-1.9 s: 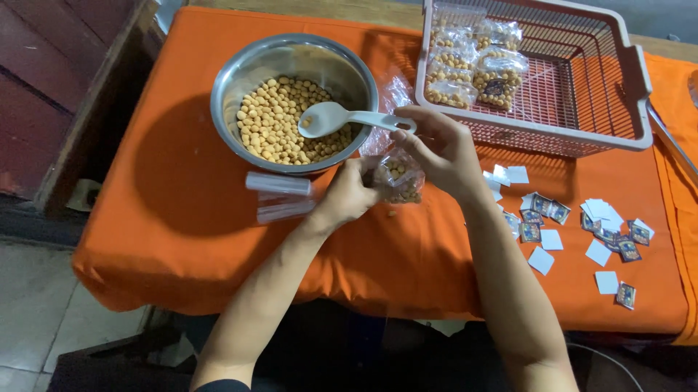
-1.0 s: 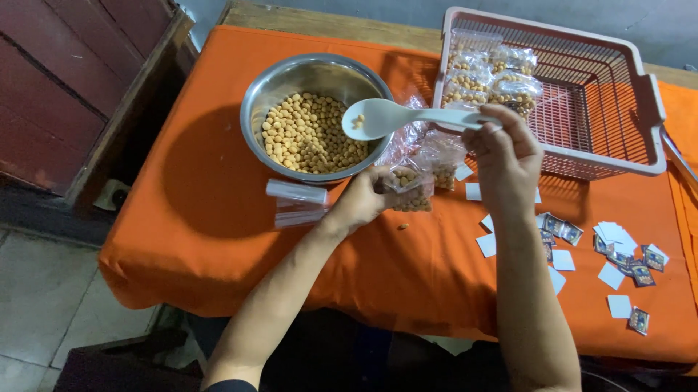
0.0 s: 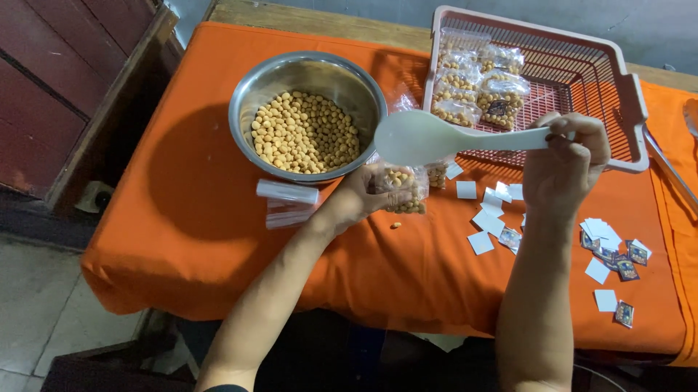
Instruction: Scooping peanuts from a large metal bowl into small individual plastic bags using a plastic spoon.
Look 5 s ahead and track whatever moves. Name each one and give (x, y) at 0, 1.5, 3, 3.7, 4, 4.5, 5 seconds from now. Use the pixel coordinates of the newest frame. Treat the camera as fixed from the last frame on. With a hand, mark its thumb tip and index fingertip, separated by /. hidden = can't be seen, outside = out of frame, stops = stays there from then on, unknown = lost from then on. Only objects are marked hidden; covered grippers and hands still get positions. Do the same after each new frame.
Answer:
white plastic spoon: (458, 138) (374, 132) stops
clear bag full of peanuts: (401, 188) (431, 176) (434, 182) (443, 183) stops
small clear plastic bag: hidden hidden (399, 149) (404, 156) (414, 178) (405, 178) (443, 178)
left hand: (409, 195)/(386, 186) (412, 200)/(403, 163) (398, 175)/(395, 172) (413, 182)/(418, 172) (390, 171)/(401, 160) (374, 167)/(378, 161) (393, 174)/(414, 156)
right hand: (555, 142)/(557, 132) (438, 156)/(445, 151) (438, 174)/(431, 163) (418, 172)/(417, 173) (445, 163)/(432, 153) (421, 202)/(419, 169) (467, 186)/(459, 174)

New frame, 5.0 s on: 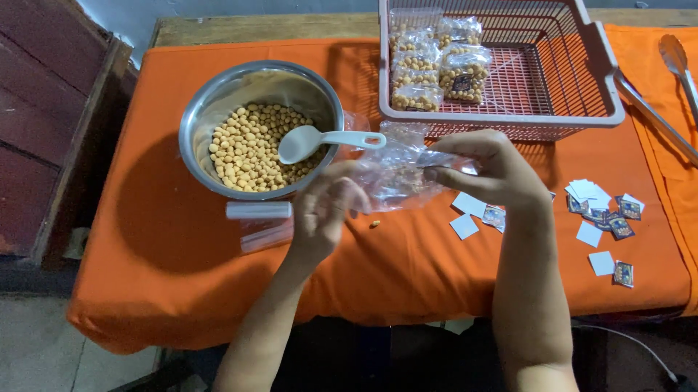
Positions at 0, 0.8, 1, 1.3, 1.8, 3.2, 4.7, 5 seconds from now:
small clear plastic bag: (398, 176) (363, 139) (358, 132) (358, 144) (381, 180) (358, 172) (355, 156) (349, 161)
left hand: (342, 183)/(362, 160) (355, 191)/(368, 190) (355, 188)/(361, 195) (349, 186)/(347, 186) (383, 230)/(381, 240) (333, 169)/(324, 163) (332, 180)/(339, 193) (333, 183)/(337, 173)
right hand: (428, 178)/(418, 167) (366, 189)/(366, 185) (378, 174)/(371, 175) (380, 196)/(373, 193) (404, 179)/(388, 156) (369, 213)/(382, 213) (383, 167)/(392, 180) (376, 168)/(373, 165)

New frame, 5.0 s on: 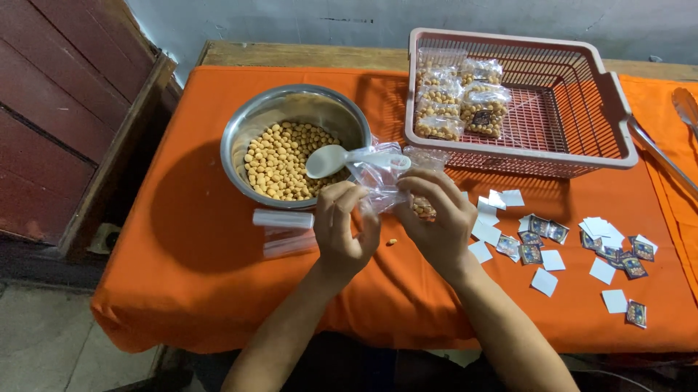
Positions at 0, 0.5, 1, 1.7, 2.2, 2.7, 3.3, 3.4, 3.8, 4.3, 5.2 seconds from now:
white plastic spoon: (351, 157) (351, 157) (351, 157) (351, 157) (351, 157) (351, 157) (351, 157) (347, 158) (331, 142) (374, 143) (426, 152)
small clear plastic bag: (378, 180) (383, 179) (382, 180) (385, 185) (410, 205) (398, 208) (398, 232) (399, 232) (395, 229) (389, 211) (372, 206)
left hand: (361, 199)/(367, 190) (363, 192)/(371, 194) (361, 187)/(367, 194) (369, 194)/(373, 188) (403, 209)/(406, 189) (398, 226)/(403, 192) (417, 258)/(417, 224) (417, 259)/(419, 223) (415, 256)/(414, 223) (414, 235)/(407, 205) (402, 206)/(394, 173)
right hand: (401, 188)/(400, 185) (403, 186)/(402, 188) (399, 189)/(401, 192) (409, 186)/(404, 180) (415, 191)/(409, 169) (411, 210)/(401, 212) (395, 171)/(404, 143) (381, 167)/(380, 146) (352, 146)/(355, 128) (433, 135)/(420, 132) (511, 127)/(490, 122)

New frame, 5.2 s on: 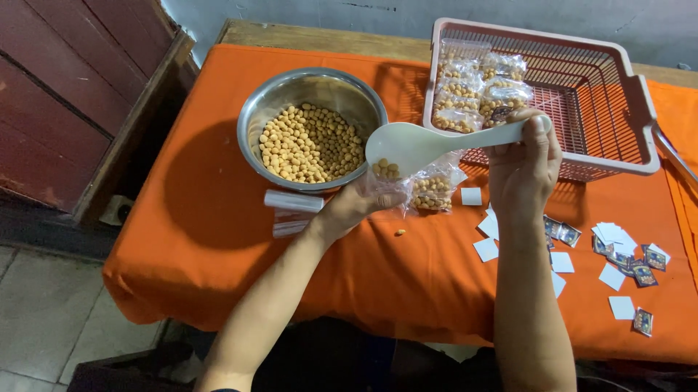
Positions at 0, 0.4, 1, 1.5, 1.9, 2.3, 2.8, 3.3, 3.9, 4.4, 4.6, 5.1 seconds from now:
white plastic spoon: (445, 143) (432, 125) (363, 147) (387, 138) (425, 134) (439, 145) (351, 141) (378, 142) (392, 132) (419, 138) (428, 150) (366, 153)
small clear plastic bag: (387, 193) (390, 191) (393, 209) (393, 206) (386, 194) (387, 195) (388, 204) (387, 203) (388, 201) (383, 197) (381, 197) (387, 204)
left hand: (417, 195)/(411, 161) (413, 208)/(408, 174) (414, 232)/(420, 207) (412, 228)/(418, 199) (408, 205)/(407, 176) (406, 201)/(404, 181) (411, 220)/(415, 193) (408, 222)/(412, 194) (408, 221)/(410, 192) (405, 209)/(403, 180) (409, 196)/(406, 180) (410, 221)/(411, 190)
right hand: (535, 121)/(514, 115) (515, 122)/(493, 115) (408, 141)/(392, 132) (444, 142)/(428, 132) (500, 130)/(487, 125) (531, 135)/(504, 129) (374, 148)/(363, 137) (425, 140)/(410, 131) (447, 136)/(433, 126) (498, 123)/(475, 119) (523, 126)/(490, 125) (395, 167)/(386, 146)

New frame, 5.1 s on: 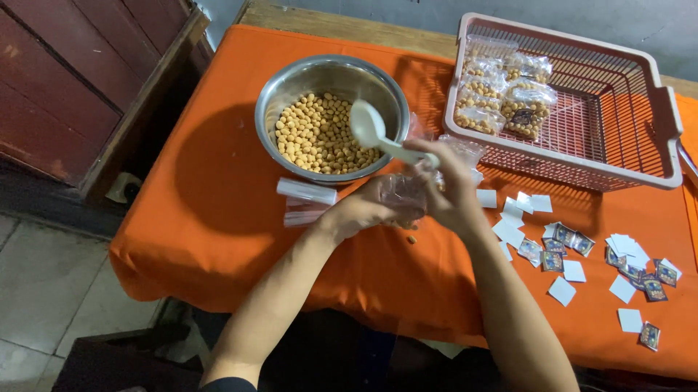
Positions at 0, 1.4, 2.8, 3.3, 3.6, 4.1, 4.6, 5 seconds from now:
white plastic spoon: (386, 145) (437, 135) (407, 131) (418, 126) (429, 129) (456, 150) (369, 116) (342, 134)
left hand: (426, 218)/(427, 187) (423, 199)/(419, 171) (420, 204)/(422, 180) (421, 207)/(421, 181) (421, 203)/(419, 177) (412, 198)/(416, 168) (427, 206)/(425, 183) (423, 205)/(425, 183)
right hand: (416, 162)/(409, 140) (518, 129)/(498, 117) (469, 139)/(449, 124) (486, 136)/(465, 120) (515, 130)/(489, 118) (570, 141)/(526, 144) (394, 132)/(382, 119) (370, 137)/(358, 132)

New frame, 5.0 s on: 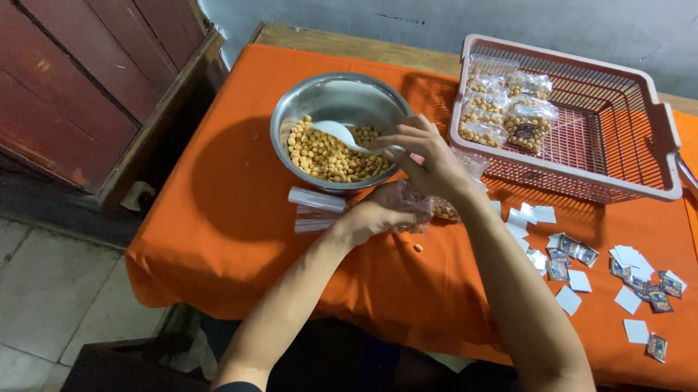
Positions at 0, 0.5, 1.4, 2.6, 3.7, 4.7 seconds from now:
white plastic spoon: (357, 147) (389, 146) (421, 140) (447, 139) (421, 139) (453, 138)
right hand: (384, 150)/(372, 145) (445, 134)/(426, 134) (490, 135)/(467, 132) (539, 145)/(510, 139) (488, 141)/(464, 134) (533, 135)/(514, 133)

